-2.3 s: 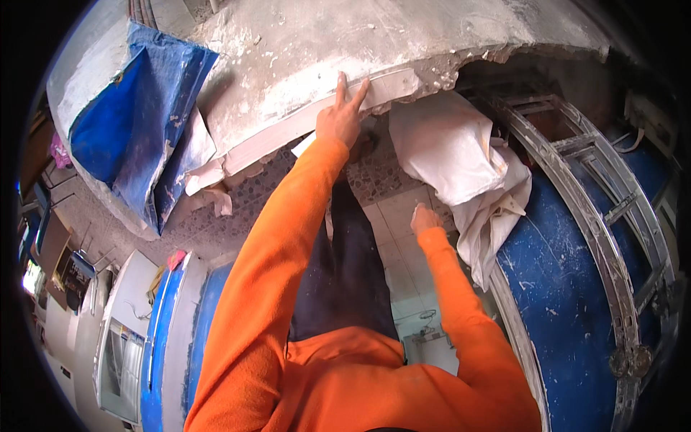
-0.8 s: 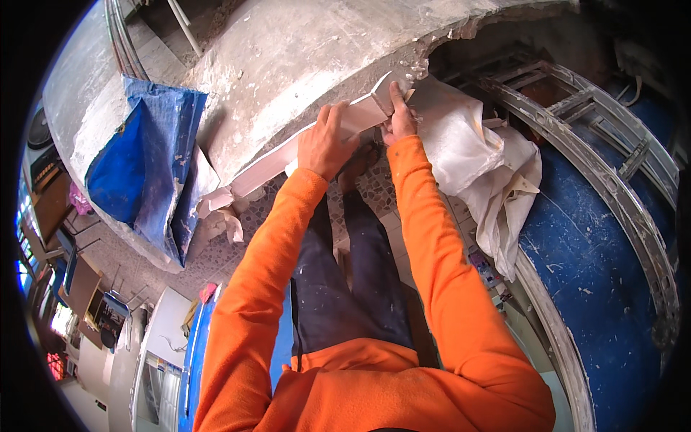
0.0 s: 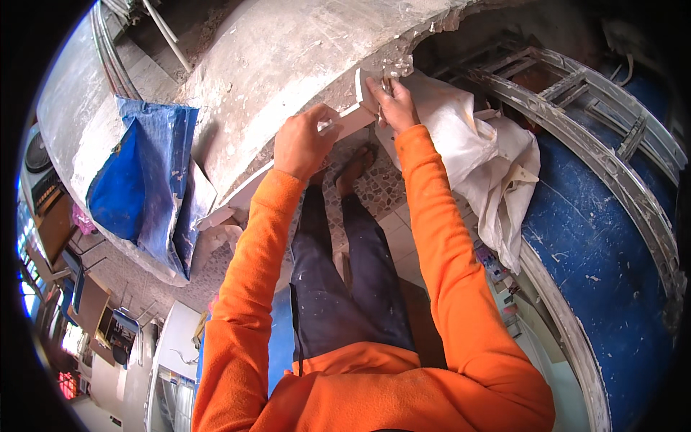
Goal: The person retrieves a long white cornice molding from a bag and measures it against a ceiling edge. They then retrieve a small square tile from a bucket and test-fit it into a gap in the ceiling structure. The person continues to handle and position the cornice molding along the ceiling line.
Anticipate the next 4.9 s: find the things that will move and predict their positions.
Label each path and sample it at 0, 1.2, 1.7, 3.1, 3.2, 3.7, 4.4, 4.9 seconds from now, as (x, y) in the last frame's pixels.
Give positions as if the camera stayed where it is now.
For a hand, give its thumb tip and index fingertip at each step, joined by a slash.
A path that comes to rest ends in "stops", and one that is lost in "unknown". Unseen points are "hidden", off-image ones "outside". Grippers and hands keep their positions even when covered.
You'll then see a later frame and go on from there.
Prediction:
long white board strip: (270, 176) (305, 143) (303, 146) (303, 145) (302, 145) (303, 144) (303, 143) (310, 154)
small square white board piece: (367, 91) (364, 91) (366, 79) (365, 74) (364, 74) (345, 52) (362, 75) (339, 63)
small black-handled knife: (388, 86) (382, 94) (364, 100) (362, 95) (360, 94) (385, 80) (387, 96) (369, 100)
folded brown-and-white sandpaper: (324, 126) (305, 125) (307, 126) (321, 123) (320, 123) hidden hidden (314, 109)
left hand: (338, 129)/(330, 118) (345, 109)/(356, 86) (344, 109)/(357, 83) (345, 104)/(365, 79) (344, 103)/(364, 77) (326, 79)/(327, 41) (362, 108)/(353, 93) (336, 79)/(324, 63)
right hand: (369, 79)/(371, 88) (392, 100)/(389, 98) (369, 106)/(367, 96) (376, 109)/(371, 102) (376, 109)/(370, 100) (379, 85)/(376, 86) (389, 87)/(385, 86) (362, 98)/(363, 94)

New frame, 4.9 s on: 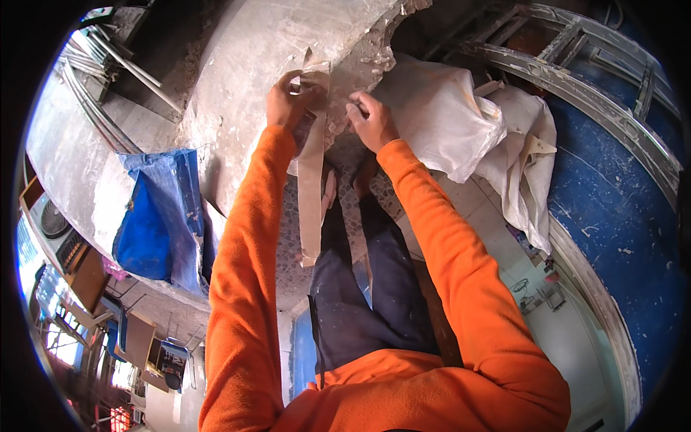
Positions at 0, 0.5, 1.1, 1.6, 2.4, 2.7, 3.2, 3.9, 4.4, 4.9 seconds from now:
long white board strip: (311, 173) (306, 178) (311, 199) (314, 192) hidden hidden (291, 191) (290, 194) stops
small square white board piece: (316, 73) (311, 83) (320, 94) (319, 105) stops
small black-handled knife: (356, 105) (329, 95) (343, 113) (347, 113) (355, 111) (350, 110) (372, 108) (403, 108) (352, 124) (354, 113)
folded brown-and-white sandpaper: (303, 127) (312, 139) (323, 154) (326, 162) (325, 162) (323, 161) (331, 157) (330, 157) (328, 156) (329, 151)
left hand: (317, 91)/(301, 77) (306, 92)/(308, 80) (313, 92)/(304, 93) (314, 100)/(318, 112) (318, 107)/(324, 111) (317, 104)/(325, 110) (319, 103)/(326, 111) (313, 103)/(325, 112) (322, 101)/(330, 112) (322, 103)/(329, 117)
right hand: (348, 105)/(348, 100) (334, 108)/(333, 103) (330, 113)/(339, 112) (337, 111)/(342, 108) (345, 114)/(342, 118) (344, 114)/(340, 119) (349, 106)/(343, 114) (404, 113)/(394, 117) (356, 117)/(350, 124) (347, 106)/(340, 108)

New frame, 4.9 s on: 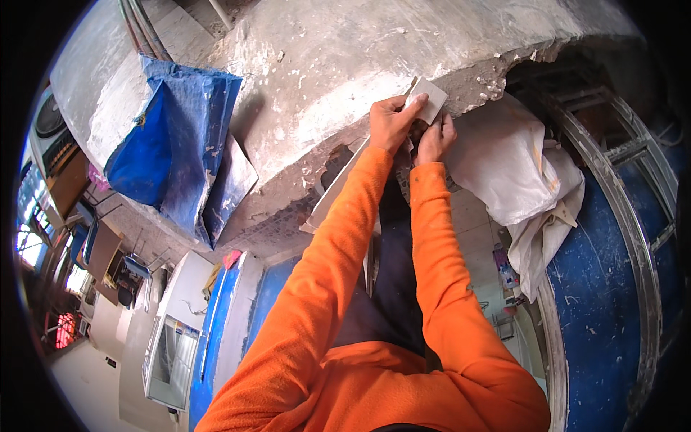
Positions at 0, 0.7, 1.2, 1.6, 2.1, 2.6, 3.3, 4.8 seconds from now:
long white board strip: (345, 174) (335, 185) (341, 177) (369, 162) (381, 154) (386, 152) (369, 153) (373, 166)
small square white board piece: (426, 100) (406, 86) (383, 85) (383, 72) (481, 83) stops
small black-handled knife: (441, 118) (480, 146) (428, 111) (436, 109) (441, 126) (431, 121) (431, 120) (418, 123)
folded brown-and-white sandpaper: (407, 147) (405, 144) (403, 139) (381, 120) (435, 101) (390, 154) (333, 223) (397, 103)
left hand: (424, 98)/(420, 113) (395, 83)/(404, 97) (369, 81)/(381, 86) (381, 82)/(379, 83) (472, 82)/(465, 66) (471, 73)/(464, 55) (341, 183)/(331, 172) (400, 97)/(367, 67)
right hand: (438, 109)/(428, 105) (484, 152)/(472, 151) (434, 113)/(431, 112) (439, 115)/(433, 113) (444, 135)/(432, 127) (435, 132)/(425, 124) (432, 130)/(429, 124) (420, 134)/(422, 128)

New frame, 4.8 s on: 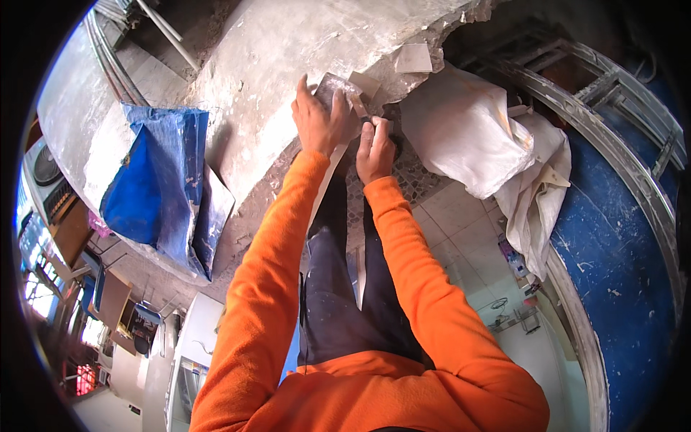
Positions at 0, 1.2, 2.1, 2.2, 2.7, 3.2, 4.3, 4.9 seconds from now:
long white board strip: (330, 167) (321, 170) (319, 170) (319, 170) (317, 172) (318, 173) (327, 154) (322, 150)
small black-handled knife: (363, 114) (386, 107) (361, 151) (361, 147) (359, 143) (358, 145) (360, 141) (363, 138)
folded brown-and-white sandpaper: (339, 102) (359, 109) (362, 106) (364, 106) (364, 106) (364, 111) (274, 99) (327, 144)
left hand: (340, 95)/(304, 76) (352, 96)/(372, 78) (360, 110)/(374, 74) (361, 110)/(374, 73) (361, 110)/(358, 64) (362, 109)/(353, 85) (285, 100)/(279, 76) (339, 146)/(329, 127)
right hand: (367, 124)/(370, 119) (390, 114)/(381, 113) (370, 154)/(374, 158) (367, 152)/(371, 156) (366, 147)/(366, 155) (365, 148)/(363, 153) (363, 147)/(360, 139) (363, 142)/(364, 132)

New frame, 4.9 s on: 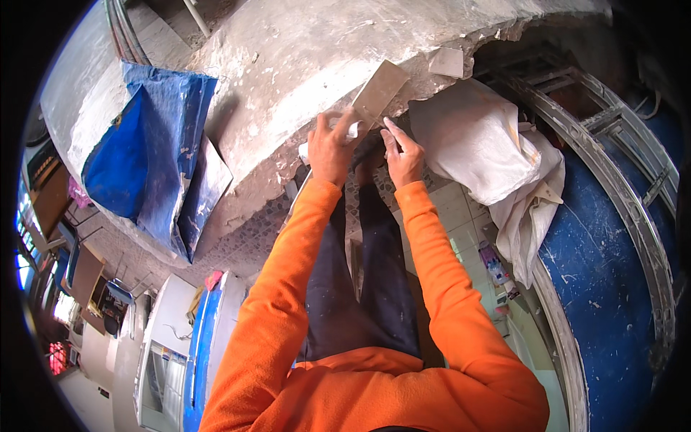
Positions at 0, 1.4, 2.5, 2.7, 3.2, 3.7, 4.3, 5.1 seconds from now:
long white board strip: (340, 135) (332, 151) (333, 153) (333, 153) (331, 149) (334, 142) (346, 147) (393, 195)
small black-handled knife: (383, 130) (371, 115) (375, 118) (381, 120) (434, 171) (405, 101) (416, 104) (441, 116)
folded brown-and-white sandpaper: (348, 130) (316, 154) (320, 159) (319, 160) (319, 158) (314, 154) (349, 160) (340, 206)
left hand: (359, 134)/(353, 113) (362, 142)/(358, 114) (363, 141)/(357, 113) (364, 140)/(356, 112) (364, 139)/(355, 113) (358, 143)/(354, 112) (365, 157)/(346, 122) (371, 214)/(361, 199)
right hand: (383, 133)/(385, 124) (383, 125)/(373, 107) (388, 125)/(380, 113) (395, 129)/(387, 117) (436, 180)/(439, 174) (395, 101)/(410, 97) (394, 83)/(387, 100) (408, 107)/(391, 111)

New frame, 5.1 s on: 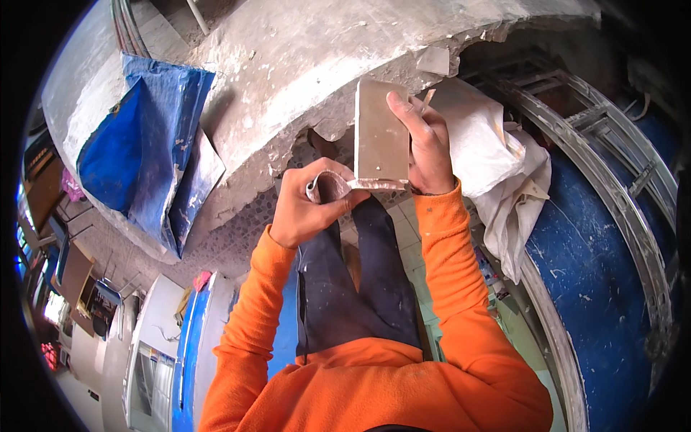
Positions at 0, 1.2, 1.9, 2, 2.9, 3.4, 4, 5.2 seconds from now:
long white board strip: (380, 178) (364, 171) (361, 135) (380, 118) (375, 92) stops
small black-handled knife: (425, 103) hidden (384, 104) (377, 105) (324, 109) (324, 122) (317, 119) (323, 120)
folded brown-and-white sandpaper: (329, 188) (342, 185) (269, 194) (268, 189) (284, 148) (283, 147) (282, 148) (274, 145)
left hand: (359, 196)/(350, 182) (330, 170)/(347, 140) (243, 156)/(265, 151) (233, 150)/(266, 145) (303, 138)/(288, 134) (300, 137)/(289, 127) (298, 135)/(290, 130) (295, 133)/(287, 129)
right hand: (395, 94)/(379, 99) (394, 202)/(363, 169) (372, 153)/(382, 126) (372, 135)/(378, 110) (330, 121)/(336, 115) (330, 131)/(334, 122) (325, 137)/(326, 127) (331, 133)/(334, 124)

